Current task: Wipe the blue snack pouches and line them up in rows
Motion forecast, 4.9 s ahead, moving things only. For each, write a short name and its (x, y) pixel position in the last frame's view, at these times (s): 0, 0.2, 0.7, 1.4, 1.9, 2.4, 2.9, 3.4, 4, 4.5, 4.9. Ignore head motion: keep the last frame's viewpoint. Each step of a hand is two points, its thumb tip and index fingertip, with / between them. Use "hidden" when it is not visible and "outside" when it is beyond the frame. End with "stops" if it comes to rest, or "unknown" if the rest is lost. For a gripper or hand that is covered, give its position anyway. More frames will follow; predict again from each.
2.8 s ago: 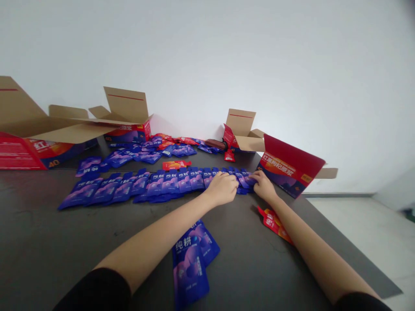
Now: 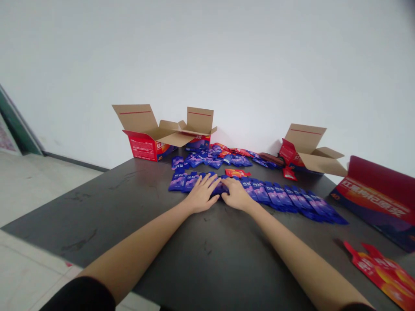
blue snack pouch: hidden hidden hidden (207, 157) (220, 149) (241, 137) (282, 254) (280, 258) (302, 239) (277, 227) (278, 179)
blue snack pouch: hidden hidden hidden hidden hidden (243, 142) (295, 252) (304, 261) (305, 266) stops
left hand: (218, 197)/(221, 181) (219, 198)/(223, 183) (218, 208)/(217, 209) (223, 219)/(219, 220) (222, 220)/(218, 220) (217, 208)/(218, 212) (254, 242)/(261, 244) (269, 264)/(280, 254) (299, 255)/(294, 254) (276, 224)/(266, 226) (240, 189)/(245, 187)
right hand: (225, 193)/(220, 183) (230, 176)/(223, 170) (202, 166)/(210, 154) (203, 163)/(211, 152) unknown

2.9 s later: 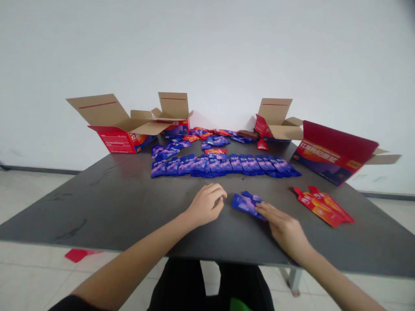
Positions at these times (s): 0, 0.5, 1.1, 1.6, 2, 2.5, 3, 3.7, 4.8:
blue snack pouch: (245, 205) (243, 207) (253, 189) (237, 186) (243, 150) (235, 161) (226, 162) (226, 163) (235, 160)
blue snack pouch: (254, 201) (260, 205) stops
left hand: (221, 200)/(227, 201) (235, 213)/(244, 205) (249, 200)/(249, 201) (236, 183)/(231, 187) (212, 164)/(217, 161) (208, 175)/(212, 180) (209, 176)/(212, 181) (213, 180)/(215, 184) (215, 181)/(217, 186)
right hand: (271, 215)/(257, 208) (256, 223)/(251, 215) (255, 198)/(250, 194) (247, 183)/(242, 186) (256, 155)/(250, 150) (241, 162)/(234, 157) (234, 158)/(229, 156) (226, 160)/(222, 157) (240, 156)/(235, 152)

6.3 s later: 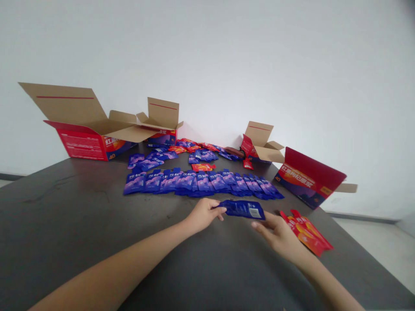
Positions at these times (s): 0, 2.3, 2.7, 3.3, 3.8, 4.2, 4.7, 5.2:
blue snack pouch: hidden (157, 162) (162, 150) (172, 129) (223, 219) (228, 221) (231, 237) (237, 194)
blue snack pouch: hidden hidden hidden (163, 132) (209, 225) (212, 232) (217, 232) (217, 232)
left hand: (226, 210)/(224, 220) (186, 227)/(190, 221) (184, 228)/(188, 222) (180, 217)/(185, 219) (187, 204)/(191, 213) (211, 209)/(206, 211) (233, 227)/(225, 230) (238, 195)/(239, 197)
right hand: (253, 222)/(246, 217) (146, 164)/(148, 156) unknown

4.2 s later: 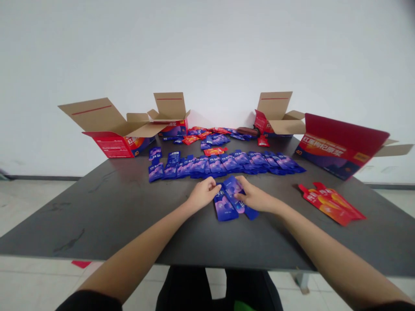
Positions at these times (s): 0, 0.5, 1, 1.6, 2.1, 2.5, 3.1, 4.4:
blue snack pouch: (239, 196) (240, 209) (245, 171) (271, 159) hidden hidden hidden hidden
blue snack pouch: (224, 206) (227, 205) (227, 205) (227, 205) (225, 210) (225, 190) (214, 165) hidden
left hand: (221, 187)/(217, 189) (240, 200)/(235, 204) (246, 172)/(247, 174) (237, 178)/(239, 185) (216, 222)/(230, 203) (213, 187)/(222, 186) (164, 160)/(168, 164) (141, 164)/(144, 166)
right hand: (235, 195)/(230, 183) (244, 186)/(237, 180) (257, 182)/(242, 172) (278, 161)/(266, 151) (257, 195)/(243, 180) (232, 198)/(221, 185) (224, 170)/(213, 164) (141, 148)/(143, 143)

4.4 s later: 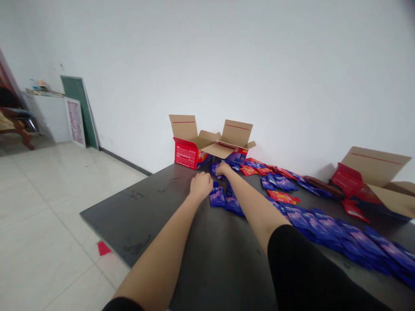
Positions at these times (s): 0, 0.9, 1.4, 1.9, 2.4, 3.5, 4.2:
blue snack pouch: (216, 170) (293, 253) (314, 249) (335, 207) (288, 210) hidden hidden
blue snack pouch: (236, 184) (236, 184) (236, 184) (236, 184) (236, 184) (235, 180) (250, 196)
left hand: (210, 179)/(211, 182) (299, 239)/(299, 248) (301, 232)/(304, 234) (296, 246)/(304, 261) (298, 258)/(302, 268) (287, 266)/(293, 274) (276, 254)/(285, 261)
right hand: (211, 162)/(213, 159) (333, 265)/(315, 241) (321, 254)/(315, 249) (343, 214)/(330, 204) (288, 206)/(279, 201) (231, 167)/(233, 167) (256, 200)/(245, 195)

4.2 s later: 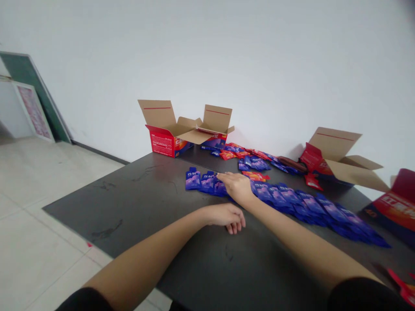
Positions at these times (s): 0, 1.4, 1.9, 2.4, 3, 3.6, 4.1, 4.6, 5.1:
blue snack pouch: hidden hidden hidden hidden (277, 237) (318, 262) (381, 284) (375, 214) (319, 202)
blue snack pouch: hidden hidden hidden hidden (305, 279) (310, 257) (319, 259) stops
blue snack pouch: hidden hidden hidden hidden (301, 285) (307, 273) stops
left hand: (238, 225)/(244, 229) (239, 229)/(246, 237) (240, 230)/(245, 236) (239, 229)/(245, 235) (245, 225)/(250, 231) (300, 256)/(311, 234) (350, 277)/(346, 248) (317, 204)/(317, 209) (318, 240)/(317, 236)

